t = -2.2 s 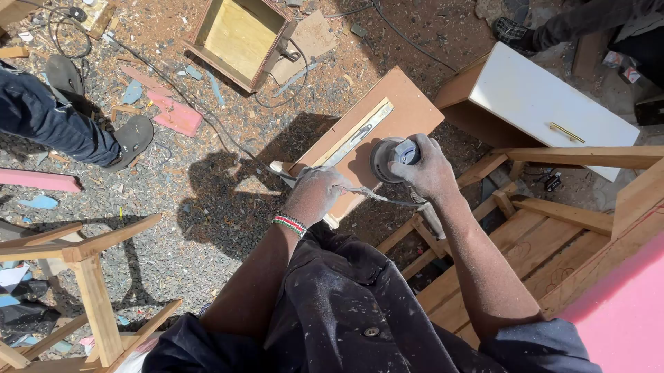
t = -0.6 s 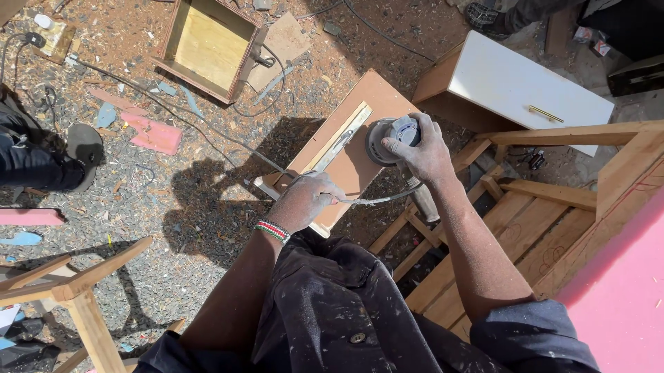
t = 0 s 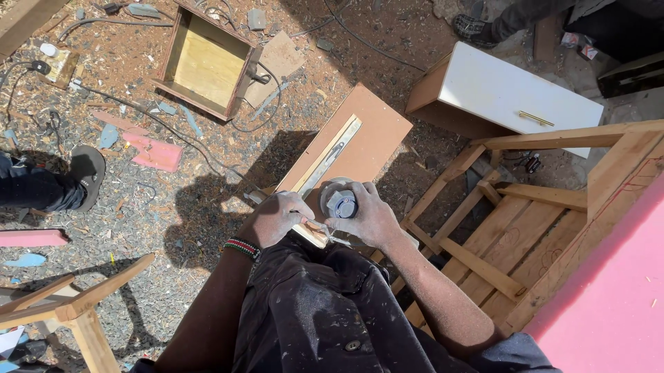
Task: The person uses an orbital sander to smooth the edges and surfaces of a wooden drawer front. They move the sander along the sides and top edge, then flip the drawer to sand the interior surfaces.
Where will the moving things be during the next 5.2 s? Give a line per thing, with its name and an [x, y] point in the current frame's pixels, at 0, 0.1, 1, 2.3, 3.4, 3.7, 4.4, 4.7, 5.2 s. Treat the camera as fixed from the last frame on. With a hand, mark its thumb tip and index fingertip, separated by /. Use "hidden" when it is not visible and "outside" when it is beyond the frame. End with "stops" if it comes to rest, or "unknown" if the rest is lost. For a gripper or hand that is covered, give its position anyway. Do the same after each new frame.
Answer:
grey orbital sander: [339, 201] [349, 194] [384, 90] [386, 90] [350, 187] [338, 201] [386, 161] [359, 185] [360, 182]
left hand: [307, 217]/[314, 220] [313, 212]/[317, 214] [339, 149]/[343, 149] [331, 155]/[337, 151] [316, 214]/[314, 214] [317, 213]/[308, 217] [333, 221]/[334, 221] [322, 223]/[323, 226] [317, 224]/[319, 228]
right hand: [327, 223]/[343, 190] [335, 213]/[353, 183] [371, 88]/[397, 65] [372, 87]/[397, 63] [336, 204]/[351, 174] [326, 220]/[339, 188] [372, 163]/[398, 147] [345, 193]/[367, 168] [347, 188]/[368, 164]

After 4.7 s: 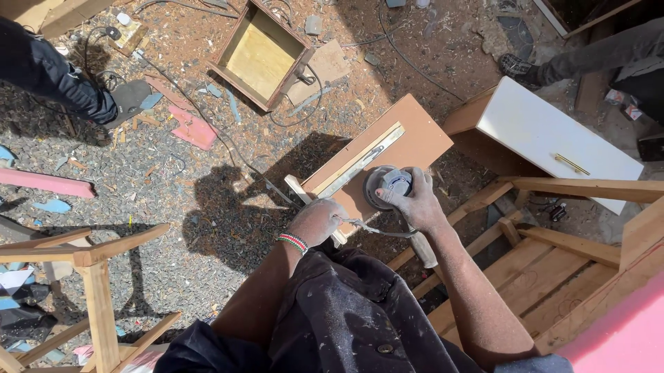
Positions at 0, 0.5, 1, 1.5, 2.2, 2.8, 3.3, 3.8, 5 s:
grey orbital sander: [390, 186] [392, 184] [381, 190] [360, 210] [403, 168] [358, 211] [405, 176] [408, 162] [351, 209]
left hand: [344, 218]/[345, 222] [341, 218]/[341, 222] [333, 224]/[334, 225] [324, 230]/[326, 227] [336, 217]/[341, 212] [321, 234]/[323, 229] [345, 223]/[348, 217] [336, 226]/[341, 220] [322, 231]/[324, 230]
right hand: [376, 190]/[400, 173] [379, 186]/[402, 169] [370, 193]/[385, 173] [345, 219]/[360, 196] [391, 164]/[416, 151] [343, 223]/[364, 199] [395, 174]/[422, 161] [396, 158]/[422, 149] [334, 225]/[350, 199]

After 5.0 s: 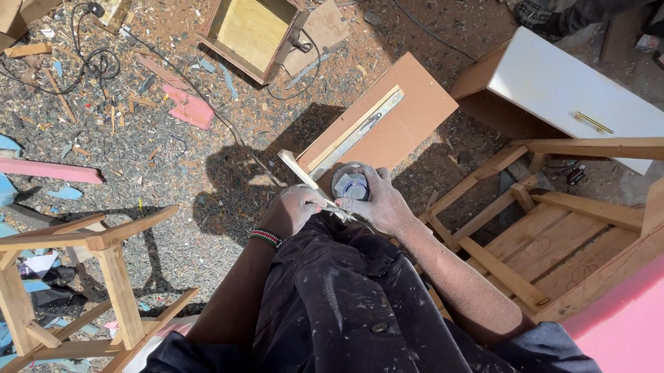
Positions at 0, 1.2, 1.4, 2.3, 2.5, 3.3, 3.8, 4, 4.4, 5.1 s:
grey orbital sander: [351, 184] [414, 143] [444, 114] [373, 176] [394, 158] [424, 133] [374, 183] [410, 147] [425, 115] [349, 175]
left hand: [323, 208]/[325, 207] [347, 183]/[352, 181] [370, 173]/[375, 174] [346, 192]/[347, 187] [356, 186]/[356, 183] [363, 179]/[361, 178] [338, 193]/[341, 190] [347, 180]/[341, 182] [359, 183]/[347, 178] [309, 203]/[315, 199]
right hand: [332, 202]/[350, 174] [402, 147]/[427, 126] [437, 106]/[465, 93] [354, 191]/[374, 168] [377, 168]/[400, 150] [412, 133]/[437, 117] [355, 197]/[374, 174] [397, 152]/[420, 135] [413, 114]/[438, 99] [335, 191]/[348, 163]

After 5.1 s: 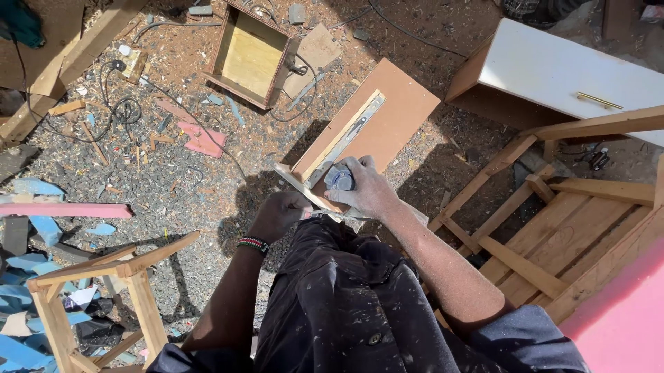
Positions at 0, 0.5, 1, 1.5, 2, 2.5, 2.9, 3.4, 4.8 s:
grey orbital sander: [339, 180] [338, 187] [347, 194] [342, 188] [389, 137] [353, 176] [366, 167] [377, 153] [375, 159]
left hand: [306, 211]/[311, 208] [316, 224]/[315, 211] [324, 224]/[320, 209] [325, 210]/[319, 198] [344, 193]/[346, 191] [327, 202]/[322, 192] [336, 198]/[329, 191] [338, 196]/[337, 190] [335, 188]/[336, 190]
right hand: [326, 196]/[338, 169] [325, 203]/[336, 176] [332, 212]/[344, 184] [330, 205]/[345, 177] [377, 140]/[403, 119] [336, 191]/[354, 165] [352, 178]/[372, 156] [362, 162]/[384, 141] [353, 169]/[375, 149]

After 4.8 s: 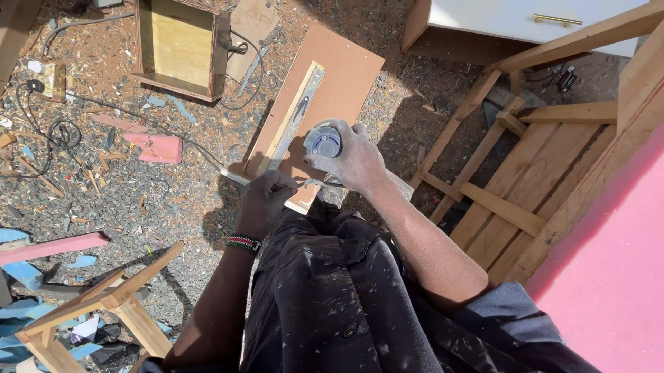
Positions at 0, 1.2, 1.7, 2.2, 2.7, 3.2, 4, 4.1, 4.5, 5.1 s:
grey orbital sander: [326, 144] [316, 159] [334, 144] [365, 76] [304, 167] [300, 181] [305, 175] [299, 172] [306, 180] [312, 170]
left hand: [293, 183]/[294, 184] [291, 188]/[292, 189] [303, 181]/[302, 184] [307, 181]/[306, 182] [278, 201]/[279, 200] [277, 213]/[280, 207] [261, 214]/[273, 215] [253, 217]/[262, 218] [256, 221]/[265, 221] [271, 195]/[282, 194]
right hand: [304, 161]/[325, 132] [294, 179]/[313, 146] [317, 161]/[336, 131] [350, 76]/[375, 53] [289, 189]/[299, 156] [293, 205]/[296, 168] [303, 190]/[308, 153] [294, 185]/[303, 146] [302, 194]/[317, 157] [305, 181]/[314, 144]

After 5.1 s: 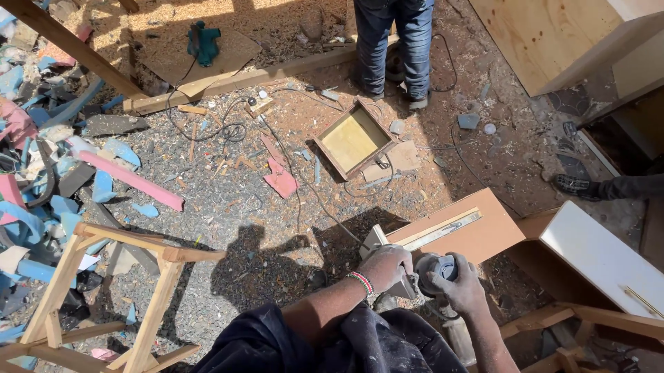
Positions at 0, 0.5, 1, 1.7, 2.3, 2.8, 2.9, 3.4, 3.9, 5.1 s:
grey orbital sander: [437, 273] [480, 262] [443, 277] [449, 273] [473, 254] [428, 282] [432, 280] [458, 265] [456, 269] [464, 262]
left hand: [399, 268]/[408, 273] [426, 287]/[428, 290] [420, 281]/[422, 277] [384, 261]/[385, 259] [394, 280]/[401, 274] [391, 267]/[392, 265] [395, 269]/[393, 268] [422, 271]/[429, 288] [412, 271]/[414, 282] [409, 268]/[406, 278]
right hand: [430, 276]/[447, 257] [472, 265]/[488, 243] [432, 282]/[446, 259] [440, 279]/[453, 253] [462, 252]/[478, 232] [416, 291]/[425, 261] [422, 289]/[432, 259] [449, 270]/[461, 241] [447, 271]/[459, 243] [456, 261]/[471, 238]

